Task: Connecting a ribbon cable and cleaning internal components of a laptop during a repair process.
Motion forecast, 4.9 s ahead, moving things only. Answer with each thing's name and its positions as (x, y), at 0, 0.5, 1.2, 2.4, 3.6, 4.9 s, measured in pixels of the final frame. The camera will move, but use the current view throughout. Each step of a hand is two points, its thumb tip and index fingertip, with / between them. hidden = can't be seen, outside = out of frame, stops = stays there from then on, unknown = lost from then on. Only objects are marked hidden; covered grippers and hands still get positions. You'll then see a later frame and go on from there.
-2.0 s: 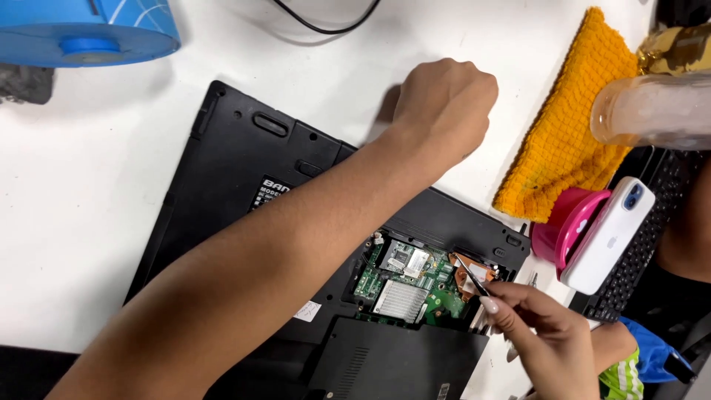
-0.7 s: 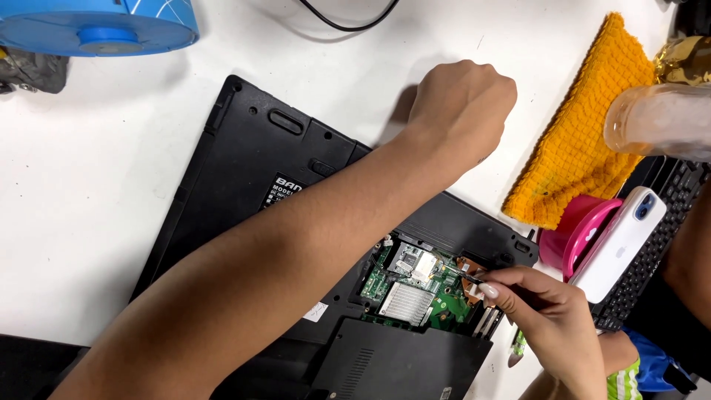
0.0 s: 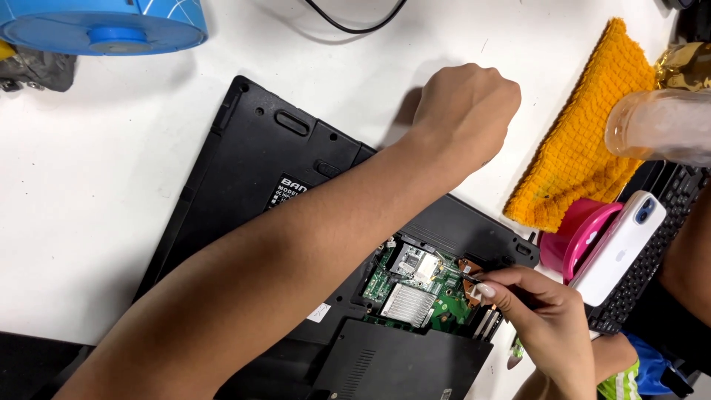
left hand: (463, 118)/(477, 136) (463, 117)/(479, 135) (498, 176)/(491, 173) (445, 260)/(445, 265) (456, 239)/(441, 264) (463, 242)/(448, 260)
right hand: (485, 287)/(480, 283) (481, 285)/(478, 285) (479, 284)/(473, 290) (475, 293)/(467, 292) (474, 299)/(474, 291) (473, 293)/(472, 284)

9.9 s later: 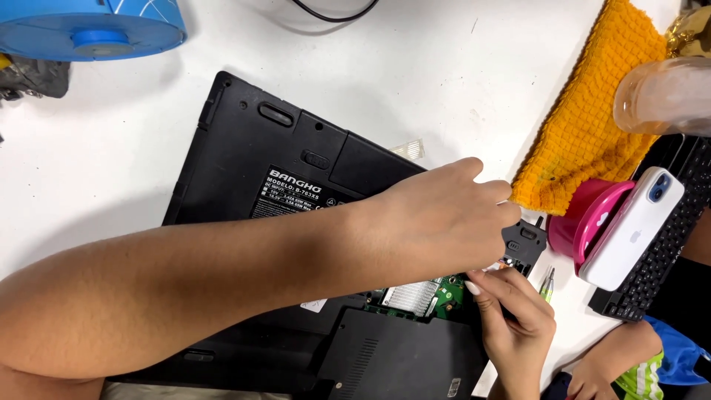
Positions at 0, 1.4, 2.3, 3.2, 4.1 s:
left hand: (465, 233)/(454, 253) (439, 240)/(433, 260) (456, 242)/(445, 257) (457, 245)/(443, 264) (452, 247)/(440, 265)

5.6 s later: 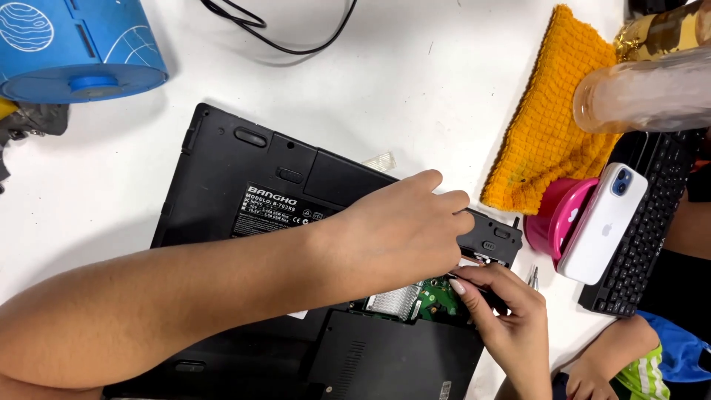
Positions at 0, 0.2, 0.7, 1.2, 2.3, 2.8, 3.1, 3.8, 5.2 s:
metal tweezers: (453, 274) (452, 274) (435, 278) (434, 272) (448, 262) (443, 263) (439, 263) (452, 265) (470, 276)
left hand: (419, 248)/(412, 263) (415, 253)/(421, 262) (386, 252)/(414, 252) (390, 263)/(420, 253) (420, 257)/(431, 250) (420, 258)/(428, 250) (421, 260)/(428, 251) (408, 258)/(423, 254) (407, 279)/(418, 260)
right hand: (457, 283)/(451, 277) (459, 283)/(454, 278) (450, 292)/(449, 278) (459, 284)/(456, 275) (472, 277)/(457, 265) (465, 276)/(454, 266) (460, 274)/(449, 265) (470, 268)/(457, 268) (485, 284)/(476, 281)

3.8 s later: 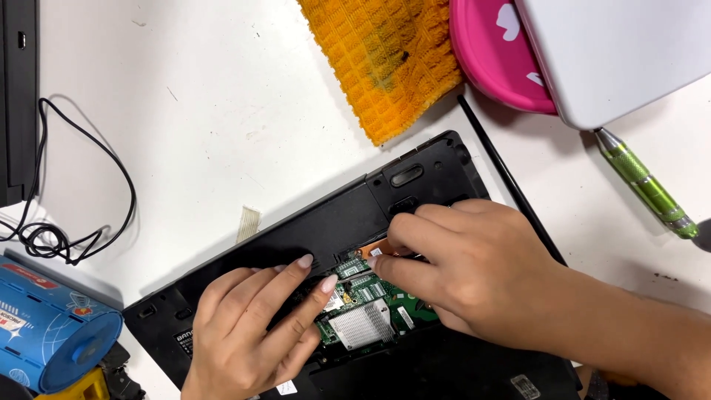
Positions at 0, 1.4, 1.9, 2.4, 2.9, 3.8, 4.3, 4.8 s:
metal tweezers: (362, 274) (386, 276) (390, 271) stops
left hand: (305, 308)/(330, 282) (327, 324)/(327, 293) (325, 311)/(332, 288) (327, 317)/(332, 288) (335, 313)/(332, 295) (346, 319)/(333, 298) (344, 302)/(330, 290) (337, 296)/(330, 291)
right hand: (398, 253)/(385, 263) (432, 259)/(411, 268) (432, 256)/(418, 269) (428, 261)/(423, 268) (424, 262)/(425, 268) (421, 261)/(419, 267) (421, 264)/(424, 267) (423, 265)/(422, 261)

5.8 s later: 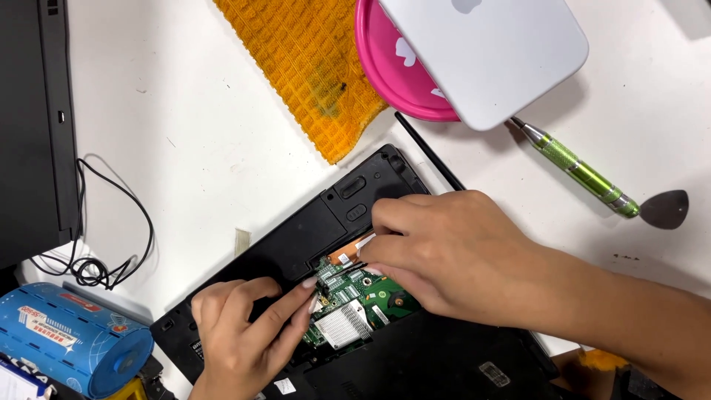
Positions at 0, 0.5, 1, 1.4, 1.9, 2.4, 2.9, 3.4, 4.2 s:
left hand: (305, 297)/(309, 283) (306, 285)/(307, 281) (307, 297)/(308, 284) (305, 298)/(310, 286) (322, 309)/(311, 295) (334, 309)/(313, 290) (331, 297)/(309, 292) (326, 304)/(301, 309) (311, 314)/(291, 305)
right hand: (379, 262)/(384, 261) (378, 261)/(383, 259) (380, 262)/(383, 258) (379, 262)/(383, 258) (381, 262)/(383, 257) (379, 261)/(386, 258) (375, 259)/(372, 257) (366, 260)/(361, 258) (356, 272)/(354, 258)

